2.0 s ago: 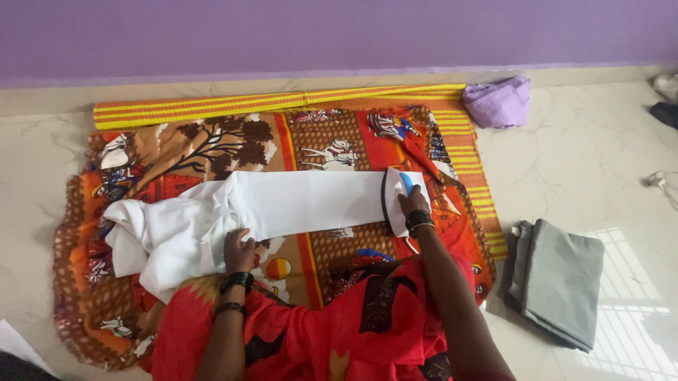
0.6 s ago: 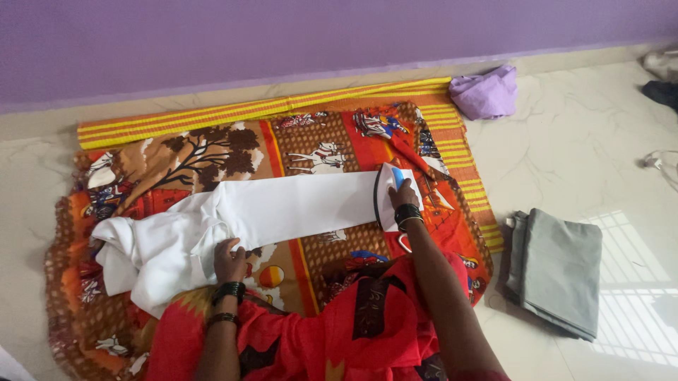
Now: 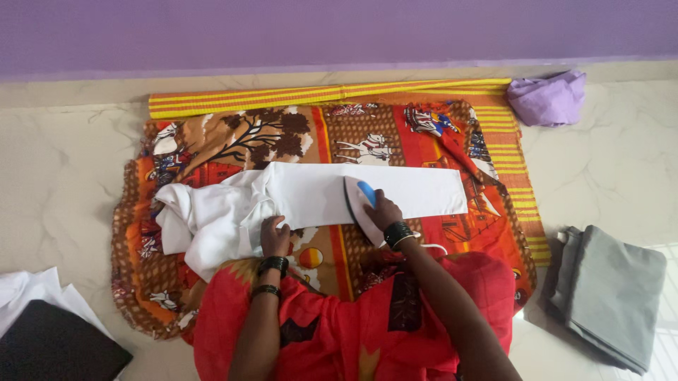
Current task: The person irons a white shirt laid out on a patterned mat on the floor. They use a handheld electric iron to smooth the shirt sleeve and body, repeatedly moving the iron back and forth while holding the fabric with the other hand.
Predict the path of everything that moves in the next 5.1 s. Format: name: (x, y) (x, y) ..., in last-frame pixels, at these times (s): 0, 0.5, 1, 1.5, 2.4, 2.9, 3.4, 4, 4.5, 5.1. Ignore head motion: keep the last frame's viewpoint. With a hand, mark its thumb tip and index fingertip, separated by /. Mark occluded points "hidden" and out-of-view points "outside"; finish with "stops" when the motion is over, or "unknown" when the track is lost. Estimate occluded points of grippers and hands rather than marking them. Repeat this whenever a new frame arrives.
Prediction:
white and blue electric iron: (366, 207) (353, 190) (309, 207) (290, 194) (355, 194) (423, 194) (454, 201) (374, 209) (346, 199) (293, 192)
right hand: (366, 206)/(377, 196) (352, 185)/(366, 176) (311, 206)/(316, 182) (292, 192)/(291, 165) (356, 190)/(360, 167) (426, 187)/(437, 167) (455, 194)/(476, 174) (380, 210)/(384, 181) (349, 199)/(353, 170) (301, 192)/(298, 164)

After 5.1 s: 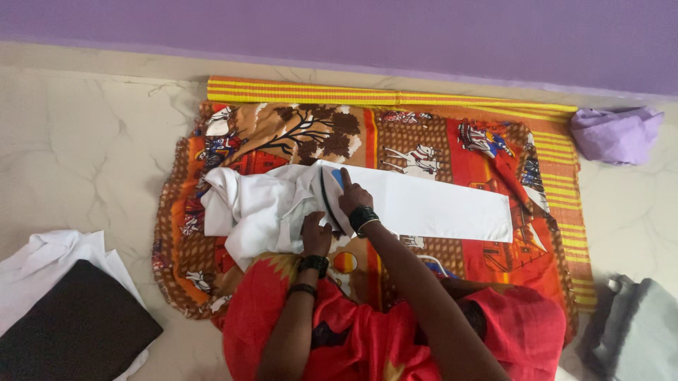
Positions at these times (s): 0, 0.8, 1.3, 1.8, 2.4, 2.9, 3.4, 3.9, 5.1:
white and blue electric iron: (336, 195) (340, 220) (341, 199) (390, 201) (481, 212) (535, 231) (542, 246) stops
white shirt: (302, 201) (306, 203) (308, 201) (306, 202) (303, 202) (303, 202) (309, 201) (309, 205) (290, 220)
left hand: (328, 225)/(324, 214) (329, 223)/(324, 214) (328, 226)/(323, 215) (326, 225)/(322, 215) (321, 226)/(319, 216) (322, 227)/(319, 217) (321, 227)/(321, 217) (320, 227)/(320, 220) (370, 267)/(375, 239)
right hand: (344, 197)/(345, 167) (349, 222)/(349, 192) (350, 199)/(350, 173) (395, 199)/(403, 175) (477, 202)/(500, 189) (538, 223)/(564, 214) (500, 204)/(504, 186) (487, 200)/(489, 187) (424, 274)/(419, 273)

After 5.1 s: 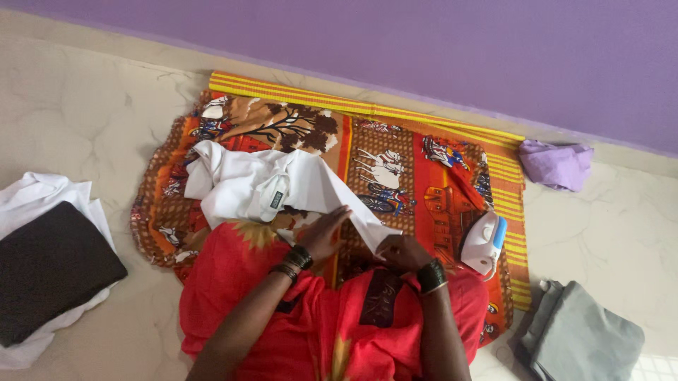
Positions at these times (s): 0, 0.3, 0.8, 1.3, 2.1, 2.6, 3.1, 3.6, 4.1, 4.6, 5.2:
white and blue electric iron: (484, 243) (484, 243) (484, 243) (484, 243) (484, 243) (496, 242) (453, 215) (330, 211) (337, 184) (317, 210) (346, 205)
white shirt: (278, 187) (277, 193) (302, 184) (299, 100) (308, 180) (301, 182) (295, 177) (301, 179) stops
left hand: (340, 240)/(348, 214) (336, 242)/(344, 234) (285, 168)/(288, 157) (265, 8)/outside (302, 218)/(301, 218) (295, 219)/(293, 222) (290, 216)/(289, 216) (294, 219)/(293, 219) (295, 221)/(293, 219) (298, 223)/(301, 214) (295, 221)/(294, 217)
right hand: (385, 252)/(381, 251) (432, 290)/(429, 283) (516, 219)/(512, 214) (521, 141)/(525, 133) (486, 221)/(487, 221) (497, 243)/(506, 247) (453, 211)/(469, 215) (329, 211)/(349, 194) (335, 179)/(356, 166) (312, 212)/(334, 196) (344, 208)/(359, 184)

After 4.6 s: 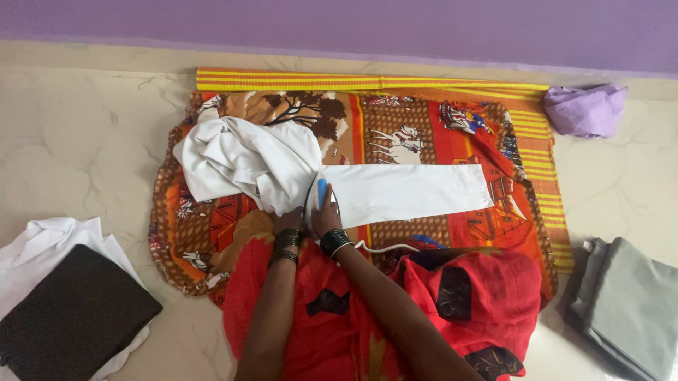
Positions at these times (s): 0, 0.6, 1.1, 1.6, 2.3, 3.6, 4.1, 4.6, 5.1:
white and blue electric iron: (319, 204) (349, 194) (357, 184) (379, 201) (404, 190) (440, 189) (471, 187) (490, 186) (501, 209)
right hand: (314, 207)/(334, 186) (347, 196)/(359, 168) (356, 182)/(368, 156) (379, 202)/(393, 177) (403, 186)/(420, 164) (442, 184)/(461, 165) (472, 178)/(494, 158) (493, 176)/(521, 158) (515, 183)/(537, 187)

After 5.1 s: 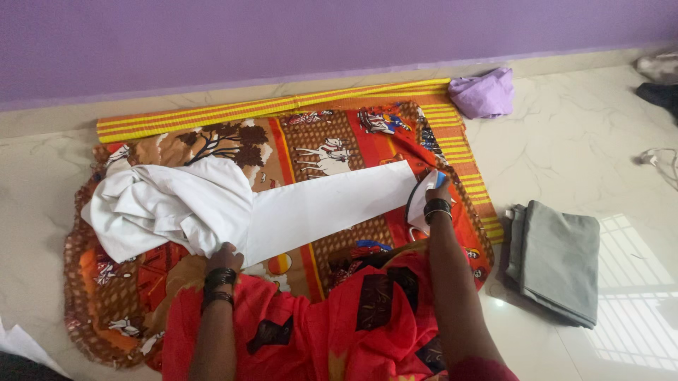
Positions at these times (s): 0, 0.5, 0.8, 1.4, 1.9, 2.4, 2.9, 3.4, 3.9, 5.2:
white and blue electric iron: (426, 199) (371, 198) (359, 199) (349, 205) (348, 198) (351, 209) (330, 211) (351, 195) (341, 210) (386, 185)
left hand: (240, 255)/(232, 248) (243, 245)/(242, 242) stops
right hand: (431, 173)/(450, 172) (370, 194)/(385, 177) (357, 199)/(366, 181) (347, 204)/(357, 179) (349, 199)/(358, 172) (348, 210)/(361, 202) (334, 219)/(341, 189) (352, 199)/(364, 175) (343, 217)/(354, 189) (383, 183)/(401, 164)

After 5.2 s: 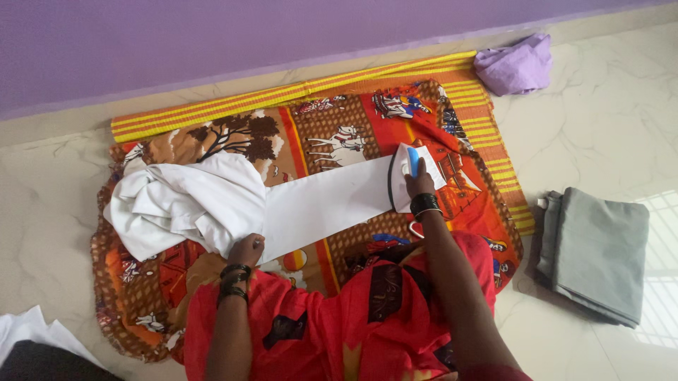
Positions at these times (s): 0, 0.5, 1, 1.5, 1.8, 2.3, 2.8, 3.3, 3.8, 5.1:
white and blue electric iron: (408, 177) (395, 197) (415, 189) (402, 181) (409, 183) (406, 177) (412, 187) (412, 182) (406, 182) (363, 186)
right hand: (404, 174)/(424, 154) (394, 183)/(396, 191) (414, 169)/(417, 174) (403, 165)/(406, 167) (410, 163)/(413, 170) (402, 167)/(414, 165) (409, 179)/(433, 178) (406, 173)/(424, 169) (402, 176)/(423, 162) (373, 188)/(374, 166)

